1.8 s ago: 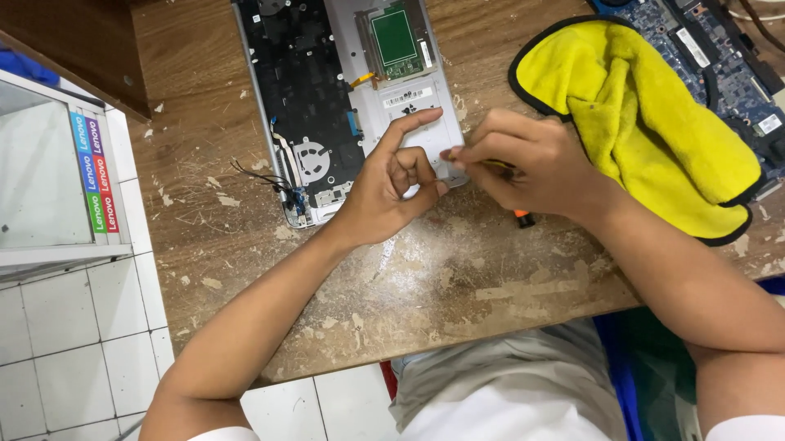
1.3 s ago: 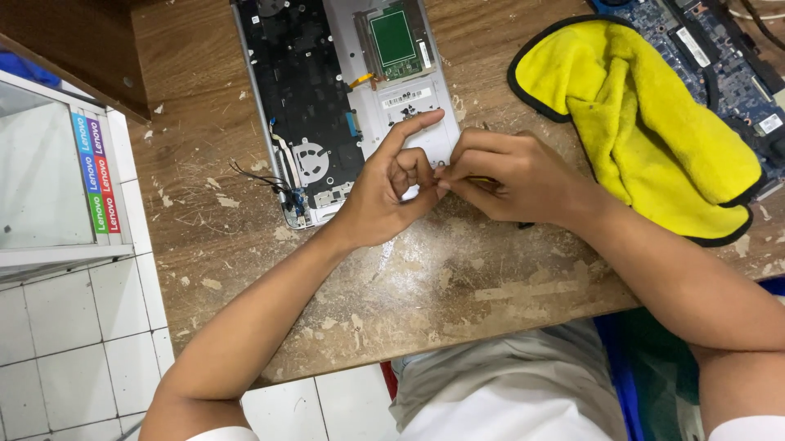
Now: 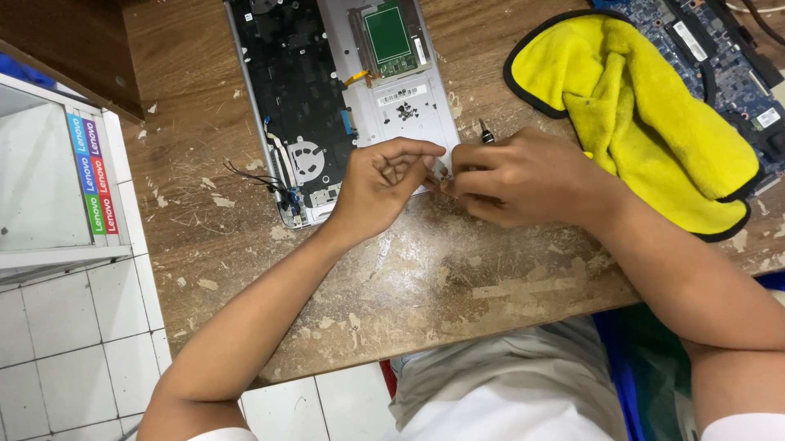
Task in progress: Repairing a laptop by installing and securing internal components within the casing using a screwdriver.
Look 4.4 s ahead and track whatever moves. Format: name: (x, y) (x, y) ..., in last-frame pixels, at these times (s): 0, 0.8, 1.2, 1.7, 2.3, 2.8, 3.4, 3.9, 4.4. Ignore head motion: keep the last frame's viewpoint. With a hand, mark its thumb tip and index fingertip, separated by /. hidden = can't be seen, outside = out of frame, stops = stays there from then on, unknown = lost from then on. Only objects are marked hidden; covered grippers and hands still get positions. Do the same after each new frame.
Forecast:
small silver metal bracket: (439, 172) (428, 159) (433, 175) (431, 162) (438, 169) (436, 163) (434, 157) (434, 154) (425, 149)
yellow and red tweezers: hidden hidden hidden hidden hidden (481, 176) (499, 150) (483, 164) (479, 166)
left hand: (429, 159)/(441, 147) (439, 178)/(440, 145) (440, 190)/(437, 122) (420, 175)/(426, 108) (426, 170)/(426, 111) (430, 170)/(417, 103) (435, 166)/(426, 107) (426, 157)/(445, 128) (427, 157)/(426, 136)
right hand: (465, 197)/(463, 197) (449, 163)/(451, 170) (447, 171)/(447, 175) (455, 157)/(456, 164) (458, 163)/(461, 170) (444, 166)/(449, 175) (459, 146)/(467, 144) (452, 152)/(453, 160) (446, 159)/(447, 165)

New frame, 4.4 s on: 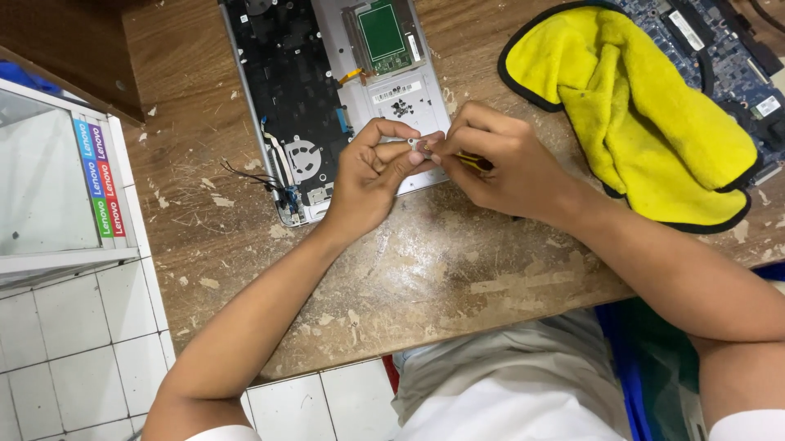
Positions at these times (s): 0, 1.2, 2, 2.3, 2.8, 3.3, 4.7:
small silver metal bracket: (418, 145) (414, 144) (427, 150) (426, 161) (424, 152) stops
yellow and red tweezers: (472, 160) (529, 154) stops
left hand: (421, 153)/(419, 131) (415, 148)/(411, 136) (413, 148)/(419, 141) (422, 157)/(424, 158) (424, 160)/(416, 147) (422, 156)/(414, 143) (429, 165)/(421, 137)
right hand: (440, 154)/(440, 160) (487, 111)/(482, 105) (437, 166)/(435, 146) (433, 169)/(436, 150) (436, 167)/(434, 163) (439, 166)/(442, 167) (586, 73)/(617, 82)

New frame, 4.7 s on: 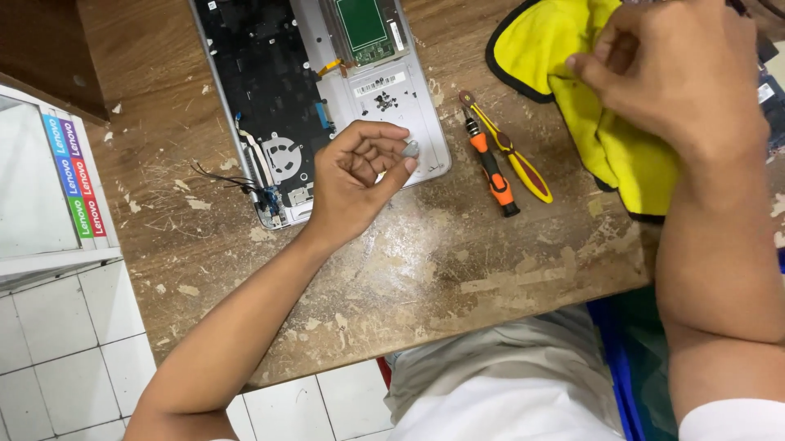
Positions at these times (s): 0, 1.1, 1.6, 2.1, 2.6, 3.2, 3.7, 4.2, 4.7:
small silver metal bracket: (411, 149) (421, 145) (428, 152) hidden hidden hidden (456, 172) (443, 166) (438, 170)
yellow and red tweezers: (507, 147) (507, 147) (507, 147) (507, 147) (480, 130) (451, 78) stops
yellow cloth with black trim: (610, 123) (609, 108) (671, 154) (653, 193) (622, 190) (614, 193) (572, 204) (527, 223) (534, 228)
orange and black screwdriver: (489, 163) (489, 163) (489, 163) (489, 163) (465, 137) (443, 106) stops
left hand: (415, 164)/(406, 135) (422, 161)/(413, 141) (426, 163)/(424, 147) (487, 221)/(502, 215) (478, 203)/(487, 201) (465, 191)/(471, 188) (456, 190)/(443, 170) (445, 183)/(443, 154) (442, 180)/(442, 156)
right hand: (578, 63)/(610, 72) outside/(602, 2) (534, 92)/(568, 84) (541, 176)/(550, 172) (507, 158)/(505, 142) (506, 170)/(512, 141) (488, 165)/(478, 156) (450, 177)/(452, 176) (451, 168)/(467, 171)

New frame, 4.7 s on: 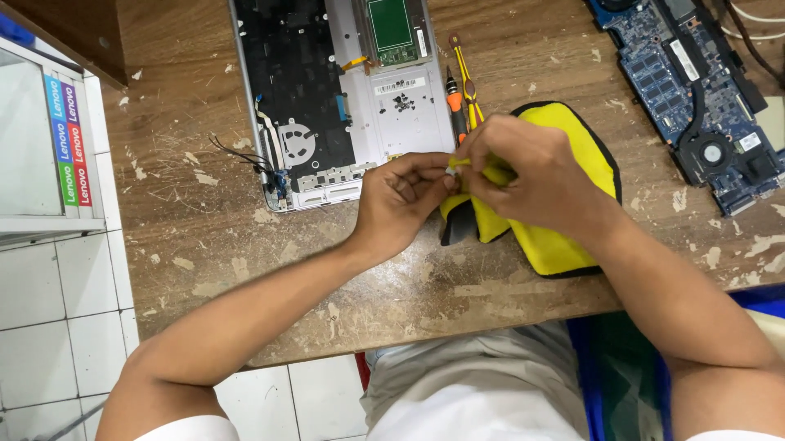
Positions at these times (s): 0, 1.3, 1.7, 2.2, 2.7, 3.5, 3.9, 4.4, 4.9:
yellow cloth with black trim: (547, 227) (559, 176) (566, 181) (556, 237) (556, 234) (545, 227) stops
left hand: (452, 182)/(455, 159) (449, 180)/(450, 150) (448, 182)/(449, 146) (454, 184)/(451, 150) (459, 187)/(454, 154) (454, 183)/(451, 145) (444, 172)/(448, 151) stops
right hand: (463, 170)/(480, 174) (454, 168)/(486, 185) (455, 173)/(486, 187) (462, 158)/(497, 175) (466, 158)/(504, 174) (458, 157)/(496, 175) (462, 163)/(497, 178) (464, 170)/(499, 182) (459, 189)/(496, 194)

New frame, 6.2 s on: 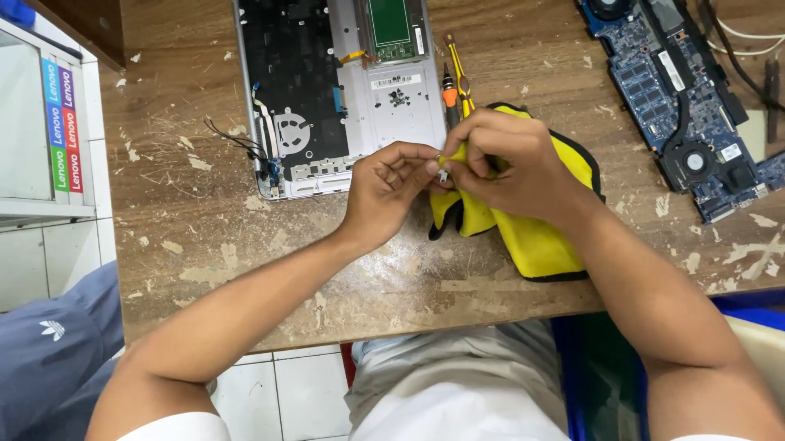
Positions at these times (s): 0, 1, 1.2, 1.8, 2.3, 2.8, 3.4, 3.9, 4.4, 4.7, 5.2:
left hand: (435, 167)/(440, 155) (441, 179)/(445, 161) (442, 182)/(445, 165) (436, 176)/(437, 149) (437, 176)/(418, 140) (438, 176)/(421, 157) (437, 184)/(418, 151) (440, 185)/(427, 158) (442, 182)/(423, 141) (446, 189)/(423, 146) (441, 181)/(420, 140)
right hand: (448, 163)/(490, 178) (457, 156)/(508, 177) (460, 146)/(498, 167) (452, 171)/(502, 185) (464, 163)/(501, 170) (448, 181)/(491, 193) (466, 179)/(493, 177) (461, 175)/(466, 175) (453, 180)/(474, 182) (449, 172)/(481, 178) (455, 180)/(479, 182)

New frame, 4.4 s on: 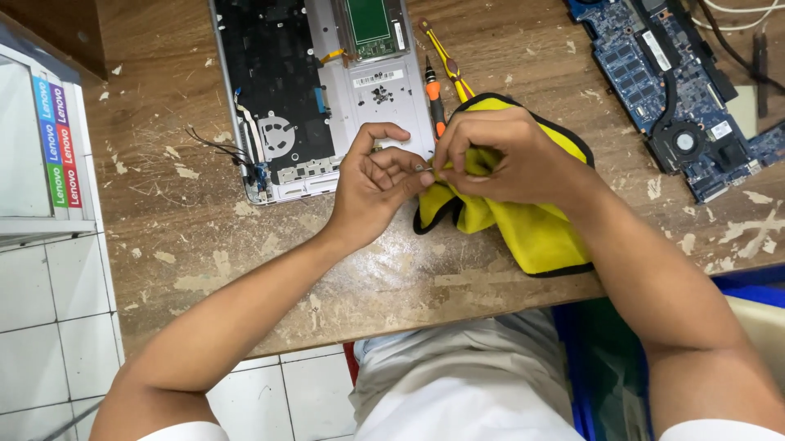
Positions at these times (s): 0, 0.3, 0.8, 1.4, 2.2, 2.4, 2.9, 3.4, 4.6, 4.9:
left hand: (428, 176)/(407, 136) (433, 183)/(407, 141) (427, 176)/(404, 135) (432, 181)/(414, 142) (429, 177)/(417, 138) (427, 176)/(418, 147) (430, 184)/(427, 167) (432, 186)/(430, 169) (430, 182)/(426, 151) (430, 181)/(424, 164)
right hand: (437, 174)/(458, 175) (433, 166)/(464, 170) (438, 173)/(462, 174) (445, 140)/(482, 162) (447, 156)/(497, 170) (441, 178)/(485, 182) (443, 156)/(490, 172) (440, 167)/(491, 174) (434, 168)/(486, 181) (435, 163)/(485, 178)

